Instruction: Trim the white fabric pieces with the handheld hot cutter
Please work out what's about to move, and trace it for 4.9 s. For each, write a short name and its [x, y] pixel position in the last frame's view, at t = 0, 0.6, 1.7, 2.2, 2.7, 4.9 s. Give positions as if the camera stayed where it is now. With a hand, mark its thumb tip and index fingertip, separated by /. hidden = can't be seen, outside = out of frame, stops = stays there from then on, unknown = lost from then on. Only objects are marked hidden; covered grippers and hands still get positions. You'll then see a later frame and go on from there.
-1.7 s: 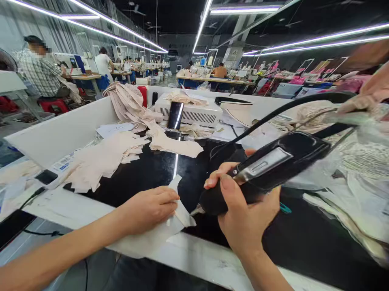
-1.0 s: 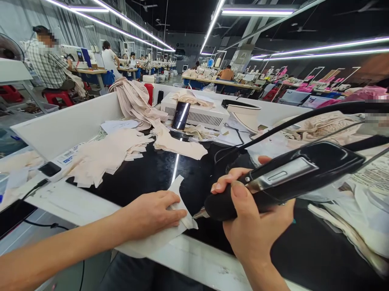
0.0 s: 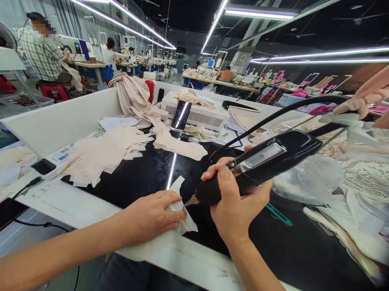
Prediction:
black handheld hot cutter: [257, 166] [244, 161] [260, 176] [262, 171] [253, 166] [250, 155]
white fabric piece: [176, 222] [178, 225] [173, 241] [174, 241] [175, 243] [174, 227]
left hand: [177, 224]/[184, 215] [180, 231]/[186, 217] [164, 200]/[178, 207] [156, 203]/[177, 211] [156, 204]/[179, 211] [175, 198]/[179, 193]
right hand: [216, 161]/[237, 161] [211, 157]/[230, 159] [220, 173]/[242, 173] [223, 168]/[246, 161] [213, 163]/[232, 161] [249, 168]/[260, 154]

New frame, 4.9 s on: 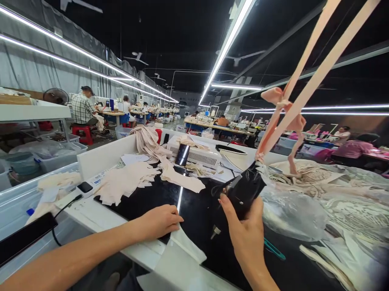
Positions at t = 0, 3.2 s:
black handheld hot cutter: [242, 192] [261, 184]
white fabric piece: [177, 260] [180, 181]
right hand: [222, 192]/[234, 186] [189, 180]/[191, 176]

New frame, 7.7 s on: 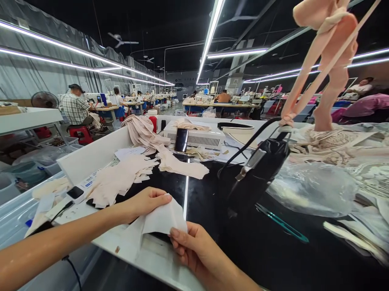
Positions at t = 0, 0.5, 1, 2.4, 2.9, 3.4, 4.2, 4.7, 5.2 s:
black handheld hot cutter: [258, 172] [258, 172] [258, 172] [258, 162] [245, 159] [244, 162] [241, 166] stops
white fabric piece: [159, 222] [162, 224] [166, 209] [183, 236] [179, 237] [177, 238] stops
left hand: [179, 198]/[164, 208] [181, 199]/[163, 209] [168, 200]/[153, 205] [196, 234]/[196, 235] [209, 234]/[204, 233] [209, 239]/[204, 234] [203, 233]/[202, 234] [200, 235]/[201, 235] [200, 235]/[201, 235]

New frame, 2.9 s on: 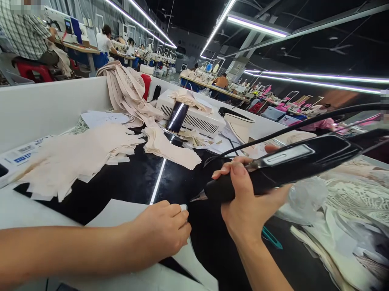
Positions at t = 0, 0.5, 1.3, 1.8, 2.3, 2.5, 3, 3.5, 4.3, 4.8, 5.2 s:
black handheld hot cutter: [283, 166] [279, 171] [276, 176] [272, 173] [278, 175] [275, 174] [276, 175] [276, 171] [276, 172] [342, 212] [352, 223]
white fabric piece: [155, 230] [152, 230] [151, 232] [149, 232] [149, 232] [150, 232] [149, 232] [148, 233] [147, 232] [134, 208] [134, 208]
left hand: [189, 231]/[183, 227] [189, 236]/[183, 228] [183, 230]/[182, 228] [178, 229]/[180, 228] [179, 229]/[179, 228] [179, 228]/[181, 226] [178, 228]/[181, 226] [177, 226]/[179, 227] [177, 226]/[176, 227] [173, 204]/[176, 204] [191, 257]/[193, 240]
right hand: [228, 157]/[260, 150] [229, 163]/[260, 153] [225, 167]/[247, 159] [224, 166]/[247, 161] [232, 165]/[255, 159] [226, 165]/[252, 157] [228, 166]/[251, 156] [227, 167]/[244, 161] [226, 167]/[252, 159] [264, 198]/[292, 192] [283, 212]/[295, 208]

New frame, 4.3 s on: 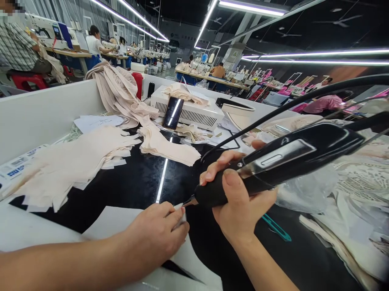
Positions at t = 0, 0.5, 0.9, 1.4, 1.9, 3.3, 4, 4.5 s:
black handheld hot cutter: [274, 164] [350, 204] [360, 215] [357, 215] [344, 212] [350, 220] [344, 227] [332, 211]
white fabric piece: [150, 234] [133, 211] [133, 212] [132, 210] [131, 211] [130, 210] [131, 207] [132, 206]
left hand: [180, 226]/[179, 226] [172, 204]/[176, 204] [195, 257]/[196, 240] [191, 253]/[192, 234] [191, 251]/[193, 233] [185, 226]/[185, 230] [174, 220]/[179, 227] [173, 218]/[178, 226]
right hand: [219, 163]/[248, 151] [262, 194]/[293, 185] [282, 208]/[297, 201] [282, 208]/[295, 196] [271, 202]/[292, 199] [264, 207]/[304, 184] [267, 210]/[304, 184] [265, 191]/[305, 170]

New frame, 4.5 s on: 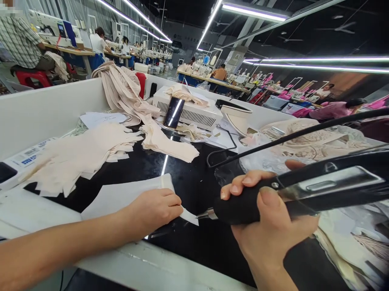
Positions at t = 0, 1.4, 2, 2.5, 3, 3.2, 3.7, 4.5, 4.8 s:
black handheld hot cutter: [304, 192] [287, 185] [299, 192] [296, 180] [282, 166] [270, 168] [257, 165] [253, 165] [254, 163]
white fabric piece: [134, 197] [133, 198] [133, 198] [162, 197] [160, 222] [156, 221] [152, 219] [147, 219] [147, 218]
left hand: [171, 209]/[176, 217] [173, 210]/[177, 218] [171, 209]/[176, 218] [165, 196]/[171, 203] [169, 205]/[171, 212] [179, 207]/[190, 197] [174, 212]/[182, 197] [169, 210]/[181, 195] [169, 211]/[180, 197]
right hand: [252, 178]/[286, 162] [236, 178]/[266, 163] [247, 183]/[277, 170] [247, 171]/[274, 165] [241, 159]/[263, 160] [236, 161]/[257, 161] [225, 160]/[243, 161] [220, 161]/[239, 160] [222, 159]/[240, 159]

